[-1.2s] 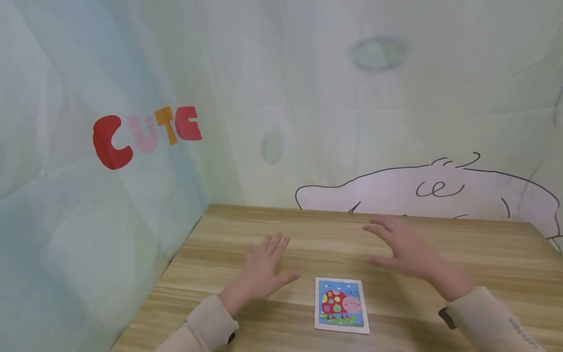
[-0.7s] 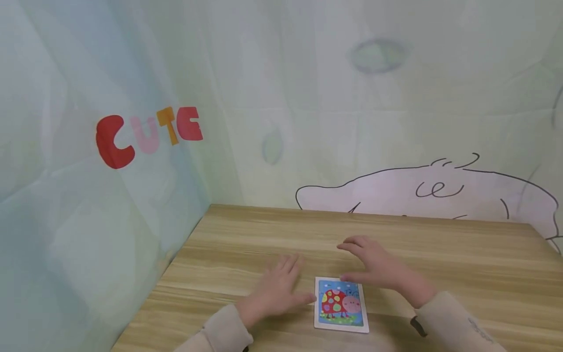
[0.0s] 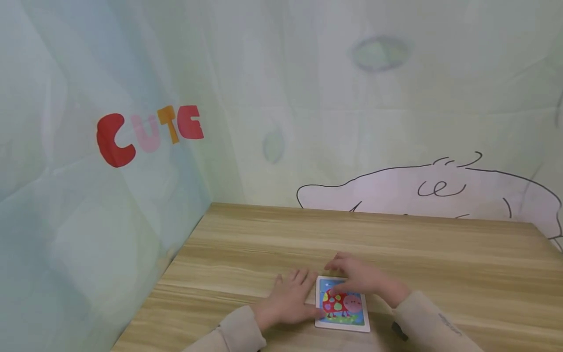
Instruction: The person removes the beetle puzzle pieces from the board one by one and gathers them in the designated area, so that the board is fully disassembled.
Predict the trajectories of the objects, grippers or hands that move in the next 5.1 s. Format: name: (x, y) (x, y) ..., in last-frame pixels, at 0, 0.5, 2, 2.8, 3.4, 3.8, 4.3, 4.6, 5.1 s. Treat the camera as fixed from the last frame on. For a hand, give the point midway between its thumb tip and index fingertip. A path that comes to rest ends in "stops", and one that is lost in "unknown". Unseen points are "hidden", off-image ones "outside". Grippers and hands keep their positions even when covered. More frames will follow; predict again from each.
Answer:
blue corner puzzle piece with yellow tab: (326, 286) (326, 285) (327, 285) (342, 262) (375, 248) (379, 248) (382, 250) stops
right hand: (315, 279) (314, 286) (314, 281) (332, 256) (364, 244) (371, 244) (374, 247) stops

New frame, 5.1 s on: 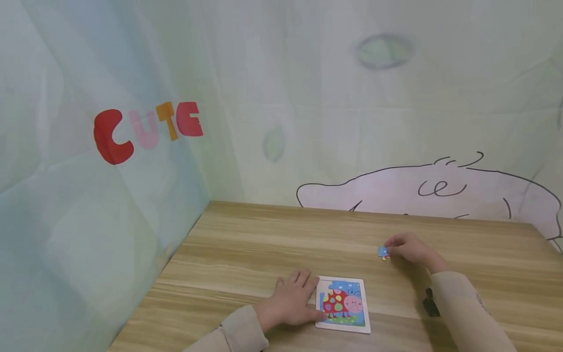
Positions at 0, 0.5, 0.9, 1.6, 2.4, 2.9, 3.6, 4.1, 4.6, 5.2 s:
right hand: (375, 248) (374, 241) (360, 238) (334, 260) (327, 282) stops

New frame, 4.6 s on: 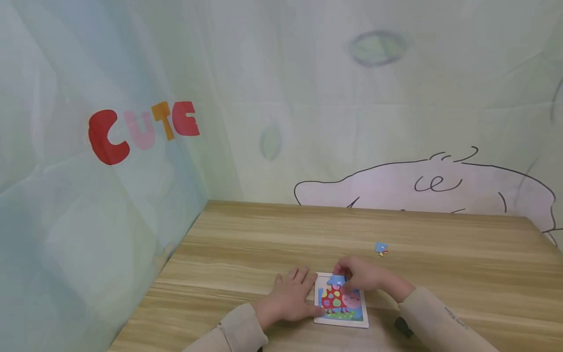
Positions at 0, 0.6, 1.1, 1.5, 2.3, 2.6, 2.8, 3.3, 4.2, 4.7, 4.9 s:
wide blue puzzle piece with red edge: (337, 281) (337, 280) (337, 281) (337, 281) (335, 286) (335, 286) (335, 286) (335, 286) (334, 277) (361, 257) (377, 250)
right hand: (326, 283) (327, 281) (327, 280) (326, 280) (324, 286) (325, 286) (325, 286) (325, 285) (326, 278) (350, 258) (365, 250)

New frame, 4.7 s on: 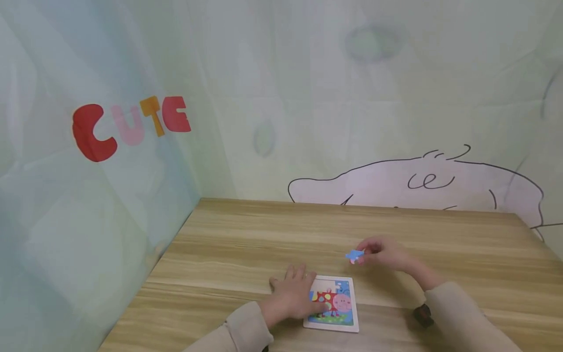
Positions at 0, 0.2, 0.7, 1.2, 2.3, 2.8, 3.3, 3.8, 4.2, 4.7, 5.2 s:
wide blue puzzle piece with red edge: (355, 255) (370, 248) (392, 242) (399, 245) (401, 247) stops
right hand: (344, 255) (359, 248) (381, 241) (390, 243) (392, 247) (392, 247) (386, 240) (366, 245) (350, 254) (338, 271) (328, 282)

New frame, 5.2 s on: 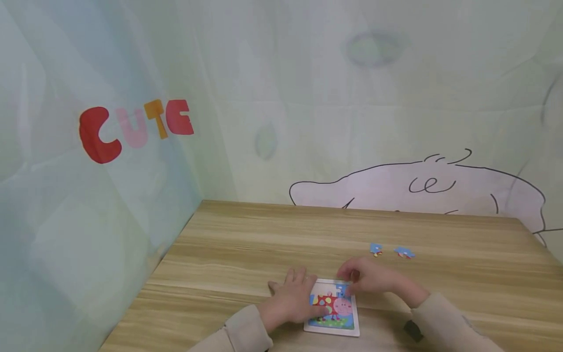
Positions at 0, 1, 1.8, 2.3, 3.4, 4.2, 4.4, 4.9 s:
blue corner puzzle piece with pink tab: (343, 290) (343, 291) (343, 290) (343, 289) (345, 288) (378, 267) (389, 262) (409, 256)
right hand: (329, 284) (327, 292) (329, 293) (327, 291) (337, 282) (367, 261) (377, 256) (397, 250)

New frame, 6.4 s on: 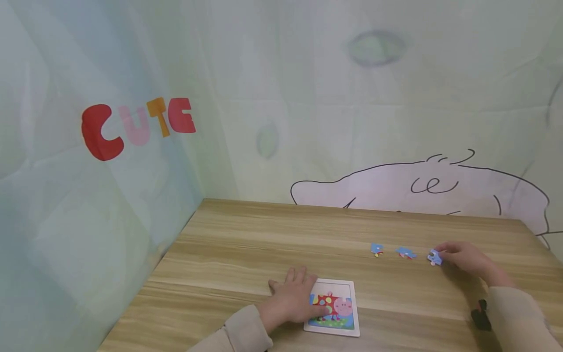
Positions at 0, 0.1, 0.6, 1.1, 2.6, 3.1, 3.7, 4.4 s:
right hand: (424, 251) (424, 250) (423, 250) (422, 249) (338, 261) (319, 280) (308, 291) (307, 299)

